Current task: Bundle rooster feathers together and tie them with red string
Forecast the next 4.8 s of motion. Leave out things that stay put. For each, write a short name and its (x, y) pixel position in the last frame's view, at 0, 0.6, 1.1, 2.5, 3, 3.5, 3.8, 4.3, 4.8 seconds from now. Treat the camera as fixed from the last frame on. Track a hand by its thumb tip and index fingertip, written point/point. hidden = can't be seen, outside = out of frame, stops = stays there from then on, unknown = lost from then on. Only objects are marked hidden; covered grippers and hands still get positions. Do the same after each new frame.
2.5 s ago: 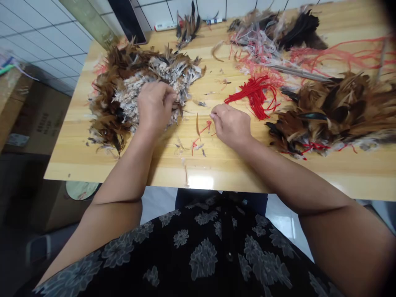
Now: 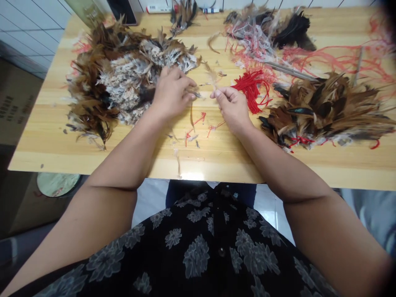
small bunch of rooster feathers: (213, 81) (206, 91) (209, 85) (203, 86) (210, 84) (207, 88) (208, 86) (208, 92) (213, 83)
left hand: (196, 97)/(190, 89) (204, 89)/(193, 94) (207, 87)/(196, 95) (211, 92)/(195, 103) (208, 93)/(200, 94) (214, 97)/(203, 98) (212, 92)/(198, 92) (210, 101)/(202, 101) (166, 74)/(157, 73)
right hand: (210, 89)/(209, 97) (203, 94)/(207, 103) (203, 95)/(205, 102) (196, 91)/(208, 106) (198, 90)/(207, 105) (195, 98)/(205, 109) (198, 93)/(207, 106) (206, 106)/(208, 111) (204, 97)/(209, 107)

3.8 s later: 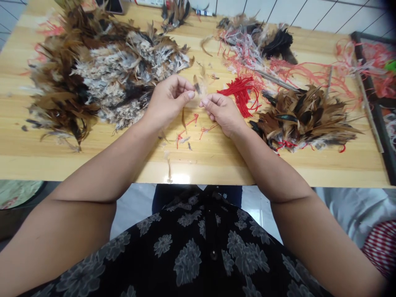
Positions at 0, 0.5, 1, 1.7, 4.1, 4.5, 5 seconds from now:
small bunch of rooster feathers: (200, 87) (200, 93) (206, 84) (200, 86) (189, 98) (188, 120) (190, 115)
left hand: (205, 94)/(190, 93) (201, 102)/(193, 102) (155, 71)/(145, 68) (170, 85)/(156, 88) (183, 104)/(177, 104) (180, 90)/(167, 93) (190, 89)/(175, 94)
right hand: (190, 94)/(199, 108) (197, 108)/(199, 112) (195, 98)/(200, 109) (196, 101)/(197, 109) (189, 117)/(186, 119) (197, 119)/(190, 123) (194, 117)/(191, 122)

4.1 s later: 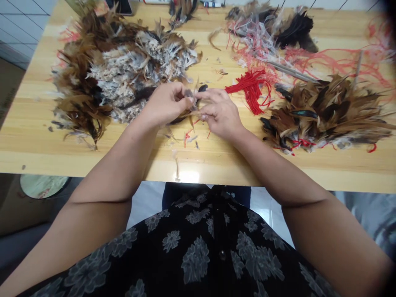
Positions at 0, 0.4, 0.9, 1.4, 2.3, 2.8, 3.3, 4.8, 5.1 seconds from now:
small bunch of rooster feathers: (197, 96) (196, 118) (198, 113) (202, 100) (201, 95) (202, 93) (210, 80) (212, 80) (207, 84)
left hand: (191, 102)/(185, 103) (188, 88)/(175, 92) (198, 86)/(183, 92) (163, 63)/(144, 65) (208, 93)/(189, 100) (206, 89)/(193, 97) (200, 99)/(195, 99) (187, 102)/(184, 98) (187, 104)/(191, 103)
right hand: (197, 116)/(194, 118) (205, 117)/(198, 122) (201, 116)/(199, 120) (210, 103)/(209, 110) (203, 103)/(202, 112) (197, 101)/(202, 110) (204, 93)/(209, 103) (209, 91)/(211, 104) (207, 96)/(208, 107)

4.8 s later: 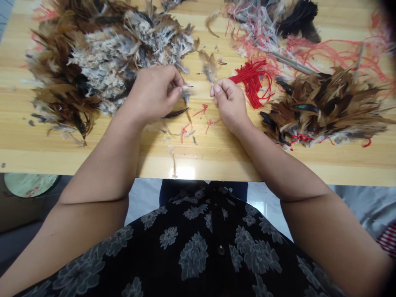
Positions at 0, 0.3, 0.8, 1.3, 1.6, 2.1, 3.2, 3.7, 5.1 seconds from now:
small bunch of rooster feathers: (210, 70) (204, 75) (195, 87) (200, 85) (209, 72) (204, 75) (201, 75) (197, 79) (183, 74)
left hand: (184, 94)/(180, 90) (184, 96)/(187, 96) (190, 97)/(191, 98) (194, 93)/(192, 89) (192, 78)/(187, 85) (200, 92)/(197, 95) (207, 95)/(195, 91) (210, 93)/(192, 93) (203, 86)/(189, 89)
right hand: (207, 82)/(209, 97) (205, 88)/(206, 100) (195, 98)/(199, 108) (194, 98)/(201, 108) (202, 86)/(204, 98) (199, 91)/(204, 102) (192, 94)/(200, 106) (194, 98)/(197, 105) (188, 85)/(194, 96)

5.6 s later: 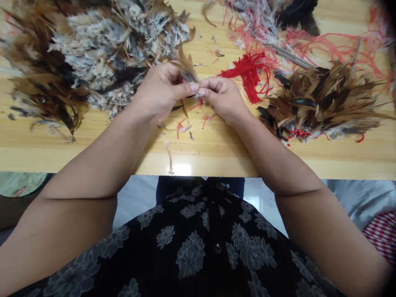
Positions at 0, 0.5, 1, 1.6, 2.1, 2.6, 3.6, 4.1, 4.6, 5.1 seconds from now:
small bunch of rooster feathers: (187, 70) (205, 58) (204, 59) (193, 77) (193, 74) (198, 57) (209, 54) (205, 56) (197, 64) (191, 65)
left hand: (206, 91)/(193, 81) (209, 103)/(202, 83) (195, 86)/(189, 87) (183, 93)/(180, 100) (195, 95)/(184, 103) (197, 78)/(186, 84) (186, 96)/(180, 91) (193, 93)/(187, 91) (183, 93)/(188, 84) (182, 91)/(187, 83)
right hand: (181, 79)/(194, 96) (196, 75)/(207, 87) (199, 75)/(204, 89) (197, 90)/(200, 99) (195, 95)/(200, 102) (193, 82)/(200, 96) (198, 79)/(201, 92) (201, 83)/(203, 94) (199, 88)/(200, 96) (192, 90)/(198, 99)

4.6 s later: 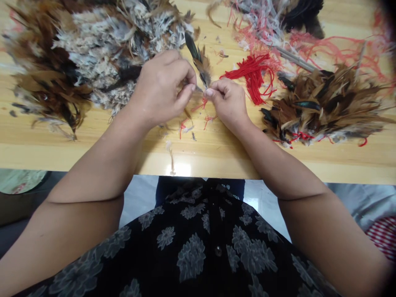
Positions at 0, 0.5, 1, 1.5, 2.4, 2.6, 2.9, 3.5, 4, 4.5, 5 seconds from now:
small bunch of rooster feathers: (200, 64) (195, 66) (202, 57) (191, 62) (210, 43) (208, 47) (203, 52) (205, 48) (218, 42) (207, 47) (210, 42)
left hand: (186, 94)/(192, 85) (185, 91)/(190, 84) (181, 68)/(175, 45) (209, 81)/(190, 86) (181, 95)/(185, 89) (190, 85)/(183, 81) (200, 74)/(195, 72) (208, 85)/(193, 66) (169, 50)/(157, 43) (174, 90)/(170, 89) (176, 75)/(171, 74)
right hand: (202, 89)/(203, 97) (194, 90)/(201, 99) (197, 84)/(204, 98) (186, 91)/(200, 103) (200, 73)/(204, 95) (200, 76)/(202, 96) (194, 78)/(201, 96) (185, 84)/(197, 98) (204, 76)/(210, 92) (200, 82)/(207, 98) (202, 78)/(204, 97)

